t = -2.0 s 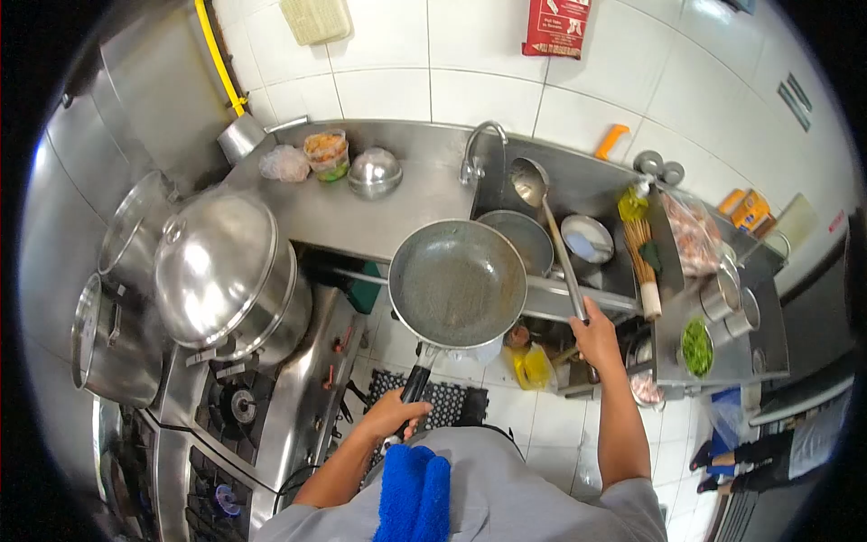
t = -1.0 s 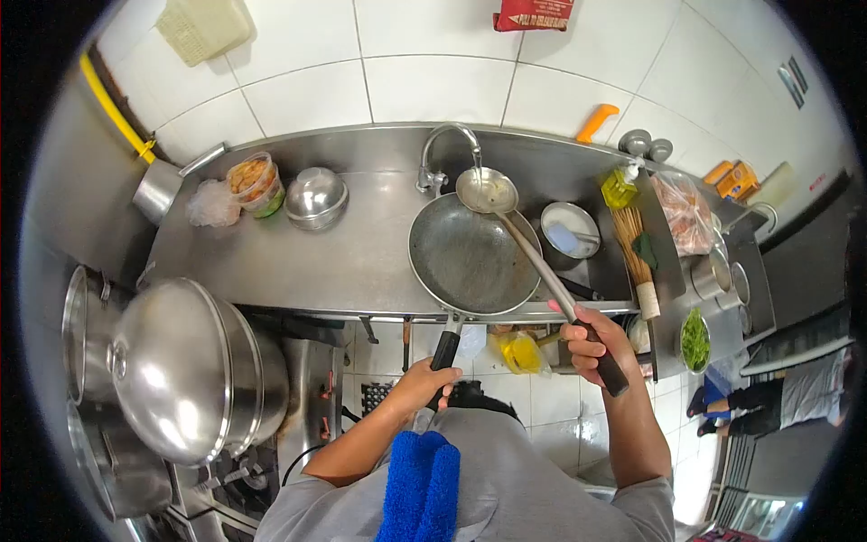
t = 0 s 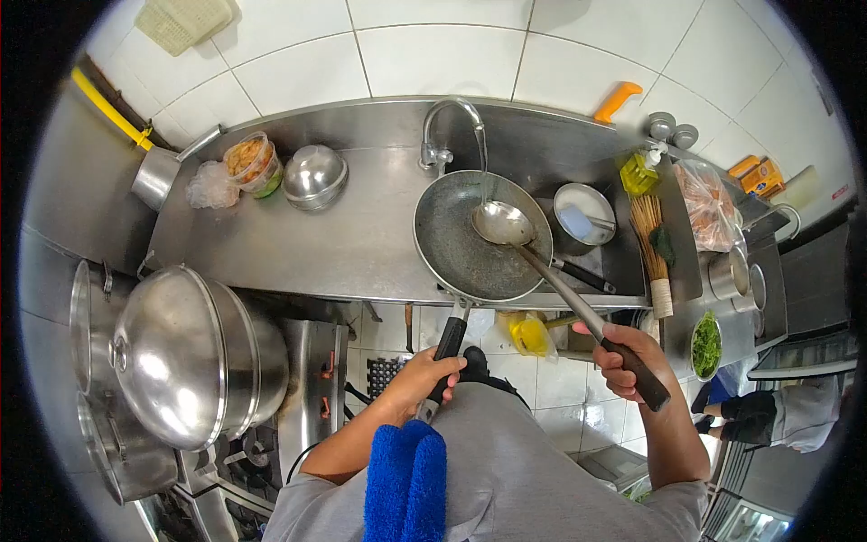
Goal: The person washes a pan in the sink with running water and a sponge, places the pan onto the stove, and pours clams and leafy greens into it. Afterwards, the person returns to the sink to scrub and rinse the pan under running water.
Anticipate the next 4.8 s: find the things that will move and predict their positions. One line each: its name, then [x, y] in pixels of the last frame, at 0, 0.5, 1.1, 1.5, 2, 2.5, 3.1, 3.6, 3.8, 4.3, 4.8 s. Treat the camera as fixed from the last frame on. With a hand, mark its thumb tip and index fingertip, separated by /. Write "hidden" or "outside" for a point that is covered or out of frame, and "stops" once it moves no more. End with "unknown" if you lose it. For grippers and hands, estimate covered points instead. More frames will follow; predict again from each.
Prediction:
gray frying pan with black handle: [482, 236] [488, 234] [493, 235] [503, 239] [501, 232] [507, 226] [508, 205] [529, 206] [510, 210] [501, 209] [500, 215]
long steel ladle: [561, 289] [568, 286] [595, 266] [605, 274] [585, 242] stops
dark green scouring pad: [661, 244] [661, 244] [661, 244] [661, 244] [657, 240] [480, 201] [512, 232] [478, 177] [481, 257] [466, 256] [506, 190]
left hand: [465, 361]/[456, 368] [472, 358]/[462, 366] [473, 361]/[463, 367] [469, 371]/[458, 376] [472, 366]/[464, 368] [491, 352]/[483, 356] [469, 317]/[455, 312] [495, 325]/[487, 325] [479, 332]/[470, 330] [473, 333]/[463, 331] [470, 335]/[462, 337]
right hand: [615, 320]/[585, 327] [630, 317]/[600, 327] [635, 355]/[639, 320] [626, 333]/[624, 311] [654, 252]/[663, 237] [482, 196]/[487, 192] [516, 239]/[517, 231] [476, 183]/[477, 172] [492, 264]/[483, 253] [475, 267]/[462, 258] [511, 207]/[509, 202]

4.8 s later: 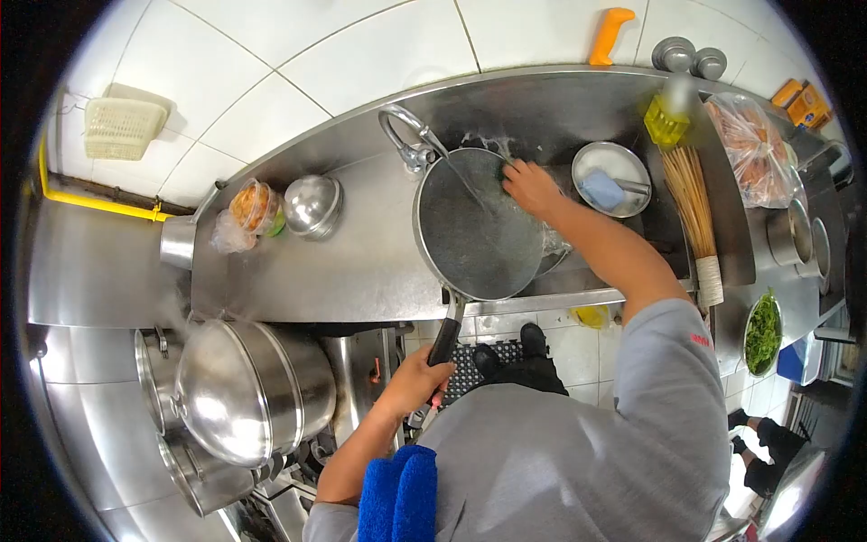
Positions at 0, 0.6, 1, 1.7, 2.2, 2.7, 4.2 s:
gray frying pan with black handle: [478, 225] [483, 224] [485, 224] [477, 231] [475, 230] [480, 227] [496, 219]
dark green scouring pad: [508, 173] [530, 235] [503, 208] [466, 202] [482, 199] [512, 252] [546, 229]
left hand: [455, 370]/[448, 371] [465, 368]/[458, 367] [472, 366]/[465, 365] [460, 379]/[454, 377] [461, 380]/[453, 376] [461, 370]/[456, 368] [476, 372]/[465, 364]
right hand: [514, 194]/[512, 188] [534, 246]/[533, 238] [508, 212]/[505, 201] [476, 211]/[469, 202] [491, 207]/[485, 196] [519, 265]/[513, 256] [556, 233]/[547, 224]

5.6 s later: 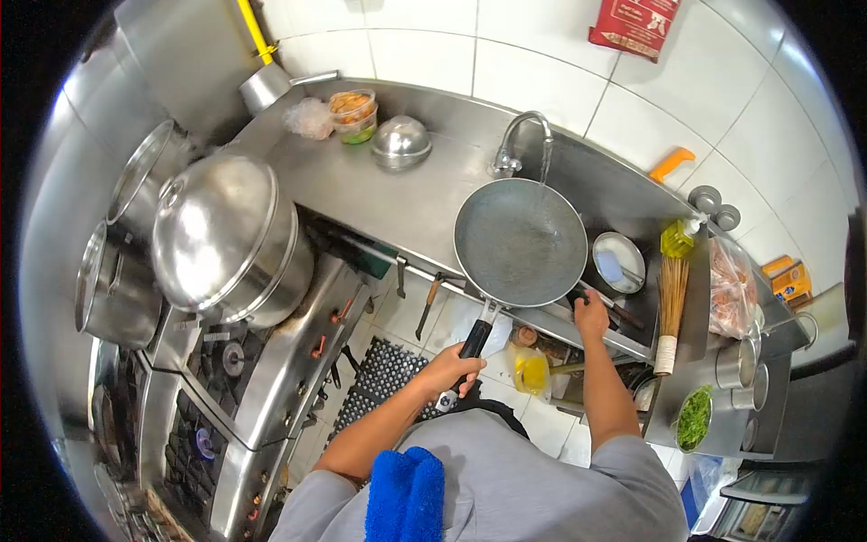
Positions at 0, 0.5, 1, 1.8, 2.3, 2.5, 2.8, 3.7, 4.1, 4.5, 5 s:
gray frying pan with black handle: [520, 244] [532, 228] [537, 225] [534, 229] [541, 235] [542, 234] [545, 236] [562, 247] [553, 241] [552, 241] [565, 252]
dark green scouring pad: [578, 294] [612, 266] [448, 230] stops
left hand: [485, 365]/[476, 367] [499, 344]/[490, 347] [498, 341]/[489, 347] [501, 341]/[496, 341] [496, 336]/[485, 343] [499, 334]/[485, 347] [503, 341]/[486, 345] [501, 341]/[488, 342] [495, 343]/[481, 345] [494, 343]/[481, 345] [486, 339]/[479, 341]
right hand: [581, 301]/[589, 293] [612, 277]/[617, 267] [479, 189]/[490, 165] [546, 179]/[536, 181] [604, 311]/[607, 311] [604, 306]/[606, 313] [604, 305]/[606, 316] [606, 310]/[605, 319] stops

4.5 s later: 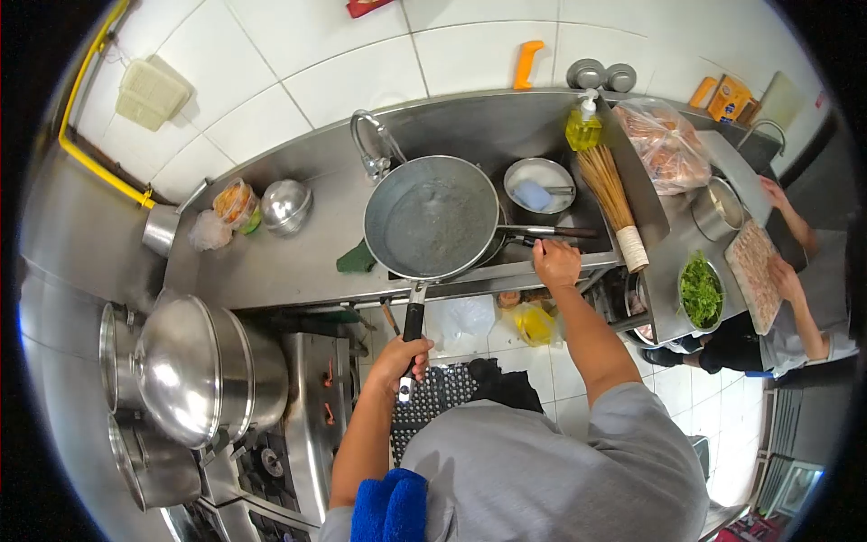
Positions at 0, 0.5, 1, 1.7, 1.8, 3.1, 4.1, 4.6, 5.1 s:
gray frying pan with black handle: [431, 220] [451, 221] [455, 234] [443, 235] [442, 234] [419, 234] [410, 254] [423, 229] [430, 220]
left hand: [432, 344]/[420, 352] [426, 343]/[419, 348] [429, 342]/[417, 350] [426, 340]/[418, 346] [427, 341]/[420, 346] [437, 333]/[425, 344] [451, 329]/[447, 336] stops
right hand: [539, 244]/[545, 250] [538, 248]/[546, 252] [522, 289]/[544, 257] [533, 320]/[538, 271] [532, 320]/[535, 272] [526, 320]/[534, 267] [533, 302]/[530, 261] [524, 314]/[532, 266] [501, 303]/[507, 293]

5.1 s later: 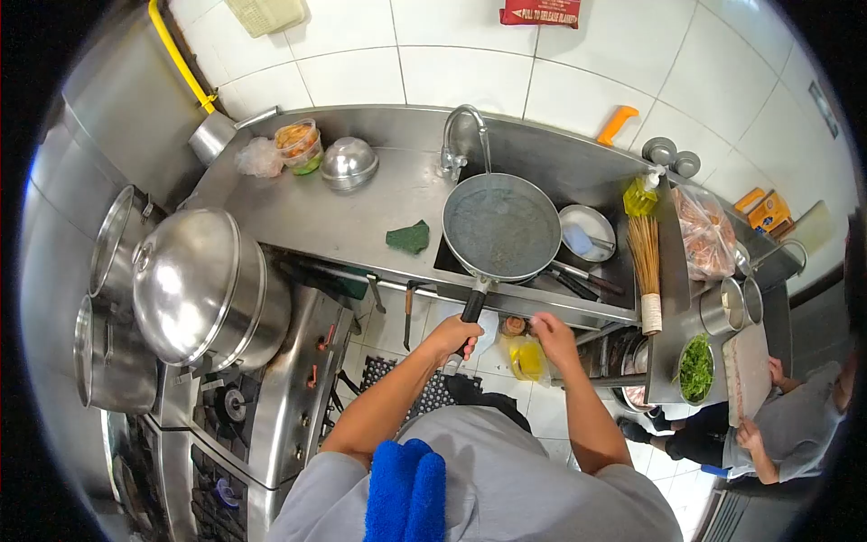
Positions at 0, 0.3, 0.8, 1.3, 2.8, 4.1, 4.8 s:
gray frying pan with black handle: [501, 228] [501, 227] [501, 228] [503, 229] [354, 358] [215, 500] [208, 494]
left hand: [482, 332]/[474, 333] [485, 331]/[479, 332] [484, 331]/[482, 335] [492, 330]/[490, 330] [383, 505]/[385, 500] [252, 533]/[255, 533] outside/[282, 536]
right hand: [532, 323]/[537, 316] [502, 304]/[485, 319] [468, 311]/[455, 310] [476, 313]/[464, 315] [354, 497]/[348, 492] [249, 541]/outside [267, 497]/[282, 498]

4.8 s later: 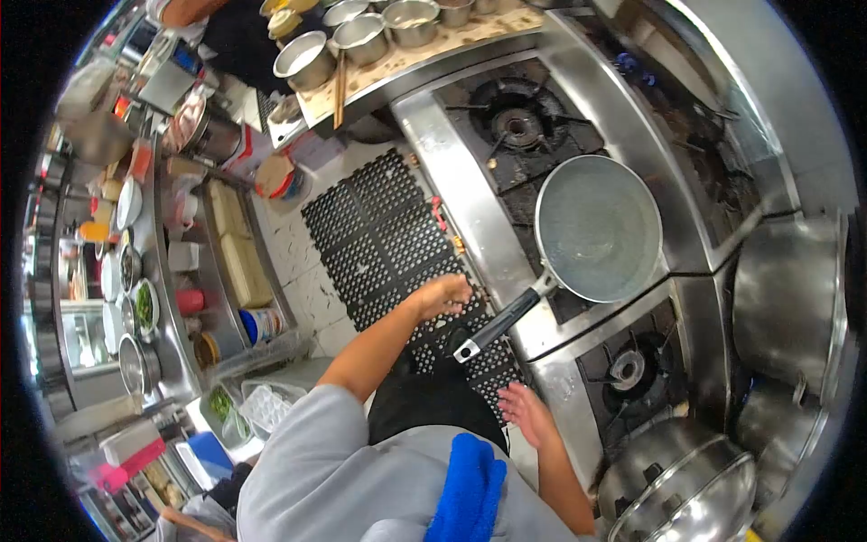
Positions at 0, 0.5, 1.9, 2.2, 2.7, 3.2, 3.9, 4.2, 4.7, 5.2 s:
small steel bowl: hidden hidden [129, 263] [143, 234] [305, 167] [562, 206] [669, 162] [482, 107] [135, 203] [86, 268]
pile of clams: hidden hidden [133, 260] [152, 227] [329, 157] [559, 195] [596, 235] [596, 235] hidden hidden
left hand: [463, 276]/[469, 285] [452, 231]/[467, 240] [137, 262]/[140, 260] [150, 244]/[152, 239] [270, 199]/[280, 195] [534, 188]/[533, 196] [618, 168]/[634, 140] [432, 131]/[431, 134] [126, 221]/[131, 216] [86, 284]/[89, 284]
right hand: [526, 389]/[509, 387] [511, 438]/[510, 438] [371, 339]/[378, 343] [357, 339]/[362, 347] [434, 391]/[434, 397] [456, 450]/[450, 452] [457, 435]/[453, 435] [446, 398]/[442, 403] [305, 269]/[309, 275] [286, 254]/[292, 256]

